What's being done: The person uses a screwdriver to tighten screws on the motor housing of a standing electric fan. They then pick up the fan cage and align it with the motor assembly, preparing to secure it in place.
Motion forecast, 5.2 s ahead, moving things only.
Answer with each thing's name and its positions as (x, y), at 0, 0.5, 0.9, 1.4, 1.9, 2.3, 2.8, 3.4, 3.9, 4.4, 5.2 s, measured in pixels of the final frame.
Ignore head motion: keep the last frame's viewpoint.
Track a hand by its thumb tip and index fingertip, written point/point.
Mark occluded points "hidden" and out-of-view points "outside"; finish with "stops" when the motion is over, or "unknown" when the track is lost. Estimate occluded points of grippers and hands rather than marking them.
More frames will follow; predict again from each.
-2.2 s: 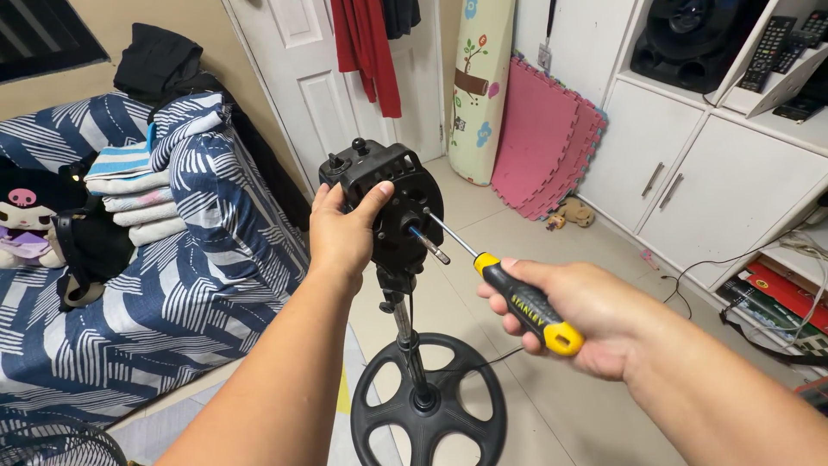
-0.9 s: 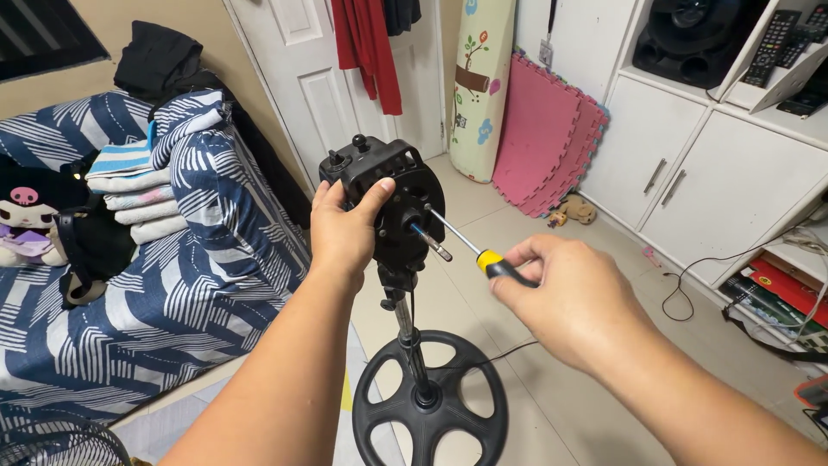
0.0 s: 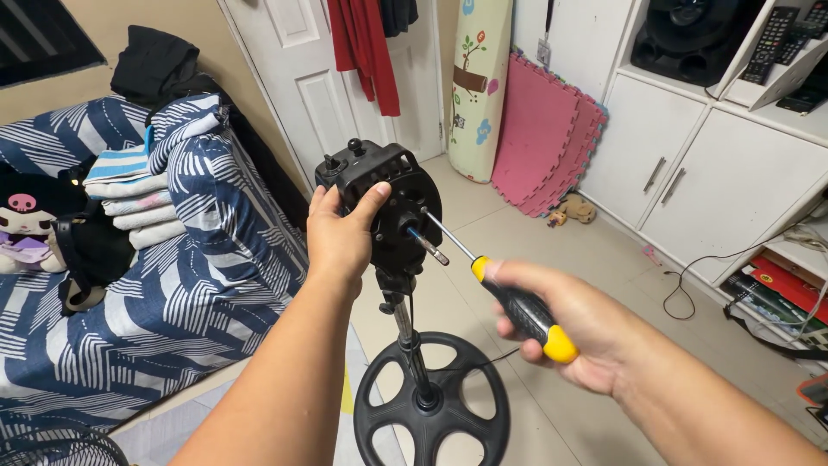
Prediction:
right hand: (499, 269)/(497, 288) (502, 257)/(494, 280) (497, 268)/(490, 281) (496, 261)/(483, 284) (503, 265)/(491, 287) (484, 279)/(493, 287) (498, 288)/(505, 283) (511, 249)/(488, 266) (504, 261)/(486, 285) (502, 265)/(479, 291) (503, 260)/(489, 289)

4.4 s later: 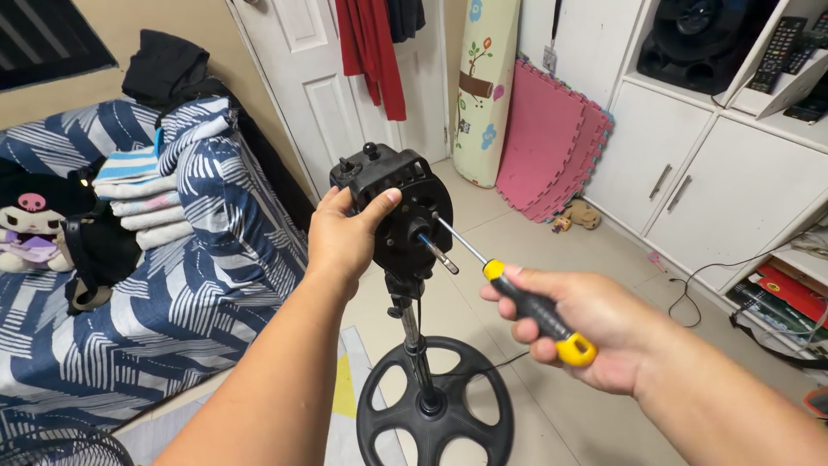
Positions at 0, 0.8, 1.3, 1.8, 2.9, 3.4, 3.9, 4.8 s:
black and yellow screwdriver: (512, 287) (515, 290) (425, 294) outside outside outside outside (544, 383)
left hand: (396, 192)/(388, 195) (392, 193)/(383, 187) (305, 315)/(298, 299) outside outside outside (173, 445)/(182, 438) (443, 276)/(462, 265)
right hand: (509, 268)/(486, 294) (510, 264)/(496, 292) (426, 285)/(411, 298) outside outside outside outside (552, 378)/(529, 377)

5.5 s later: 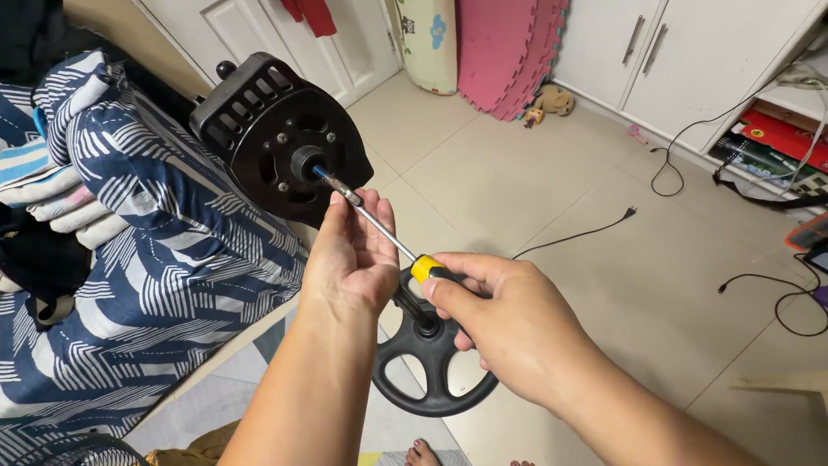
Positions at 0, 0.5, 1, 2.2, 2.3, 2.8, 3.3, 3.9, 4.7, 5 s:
black and yellow screwdriver: (433, 276) (425, 270) (423, 260) (420, 249) (416, 254) (414, 252) (419, 246) (414, 253) (427, 248) (421, 249)
left hand: (333, 195)/(350, 196) (325, 192)/(343, 190) (330, 189)/(350, 189) (353, 196)/(365, 201) (354, 194)/(365, 201) (356, 196)/(370, 204) (362, 201)/(372, 207) (355, 194)/(370, 201) (338, 201)/(351, 212) (349, 182)/(356, 197)
right hand: (430, 289)/(426, 267) (416, 284)/(420, 259) (414, 284)/(424, 266) (428, 280)/(437, 257) (437, 254)/(427, 277) (422, 277)/(432, 264) (431, 292)/(442, 252) (434, 260)/(426, 271) (443, 262)/(447, 256) (454, 253)/(446, 272)

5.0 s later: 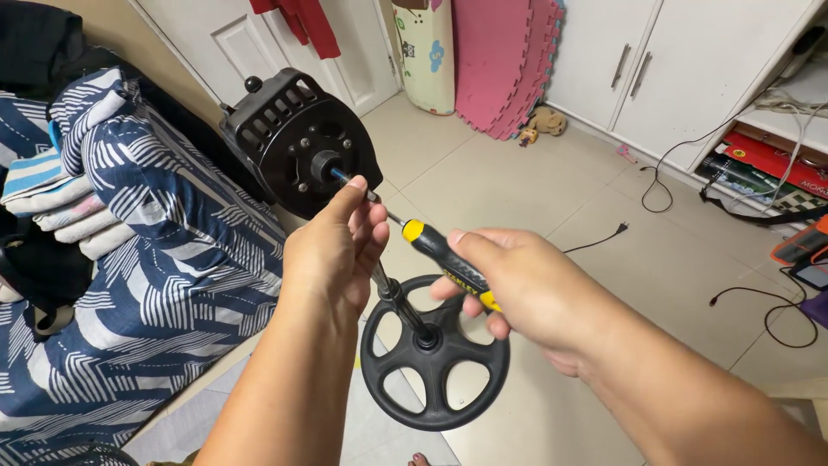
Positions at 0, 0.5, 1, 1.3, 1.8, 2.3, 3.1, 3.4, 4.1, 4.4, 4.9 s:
left hand: (360, 180)/(367, 195) (357, 187)/(363, 204) (356, 189)/(363, 203) (351, 190)/(367, 207) (333, 200)/(242, 170) (312, 205)/(266, 180) (312, 205)/(268, 179) (314, 206)/(276, 177) stops
right hand: (456, 243)/(448, 263) (460, 230)/(439, 256) (430, 237)/(420, 263) (417, 250)/(417, 279) (437, 247)/(427, 248) (436, 242)/(440, 238) (444, 230)/(439, 249) (446, 250)/(451, 227) (434, 249)/(424, 268) (436, 271)/(441, 251) (425, 240)/(426, 252)

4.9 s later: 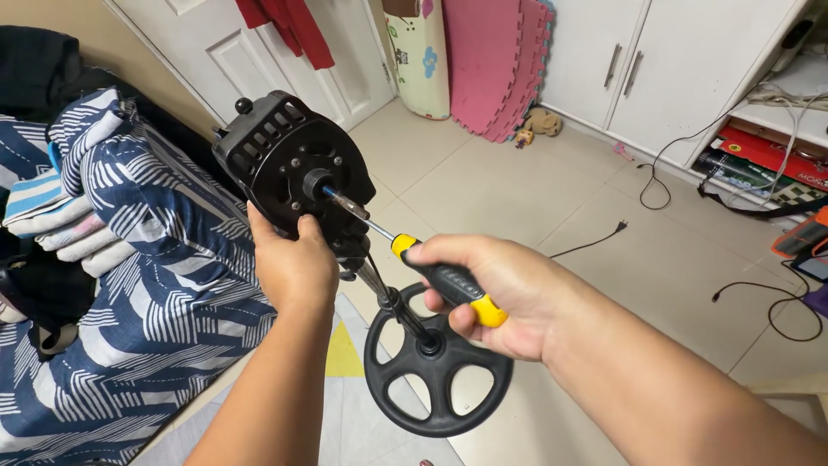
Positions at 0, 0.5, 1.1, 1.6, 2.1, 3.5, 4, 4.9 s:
black and yellow screwdriver: (417, 256) (413, 254) (427, 261) (440, 247) (431, 247) (437, 261) (444, 266) (423, 255)
left hand: (308, 221)/(259, 192) (305, 221)/(259, 193) (339, 229)/(351, 236) (333, 201)/(345, 210) (336, 202)/(343, 215) (338, 208)/(355, 212) (340, 209)/(357, 211) (329, 199)/(346, 202)
right hand: (413, 249)/(416, 260) (419, 236)/(410, 254) (420, 286)/(426, 238) (432, 270)/(442, 234) (423, 270)/(432, 236) (437, 278)/(437, 252) (444, 283)/(445, 249) (420, 271)/(423, 239)

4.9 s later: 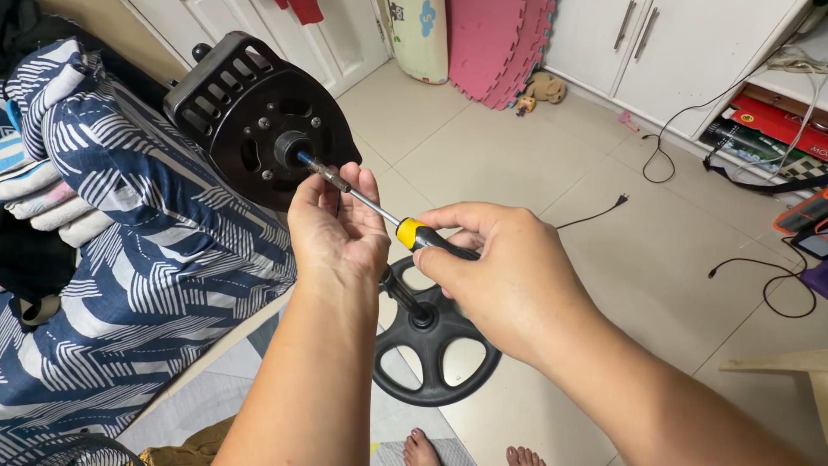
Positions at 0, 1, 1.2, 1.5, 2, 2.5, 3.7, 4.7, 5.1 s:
black and yellow screwdriver: (420, 238) (415, 229) (416, 233) (411, 230) (409, 232) (411, 233) (408, 230) (400, 233) (413, 224)
left hand: (316, 171)/(335, 175) (312, 176)/(330, 174) (326, 183)/(343, 173) (336, 179)/(345, 178) (336, 183)/(350, 185) (342, 183)/(353, 192) (295, 187)/(246, 159) (291, 188)/(235, 167) (292, 192)/(237, 167)
right hand: (418, 257)/(421, 220) (421, 249)/(419, 227) (415, 220)/(408, 245) (410, 252)/(417, 232) (424, 217)/(412, 240) (418, 227)/(418, 242) (422, 215)/(423, 233) (415, 223)/(406, 242) (428, 233)/(449, 221)

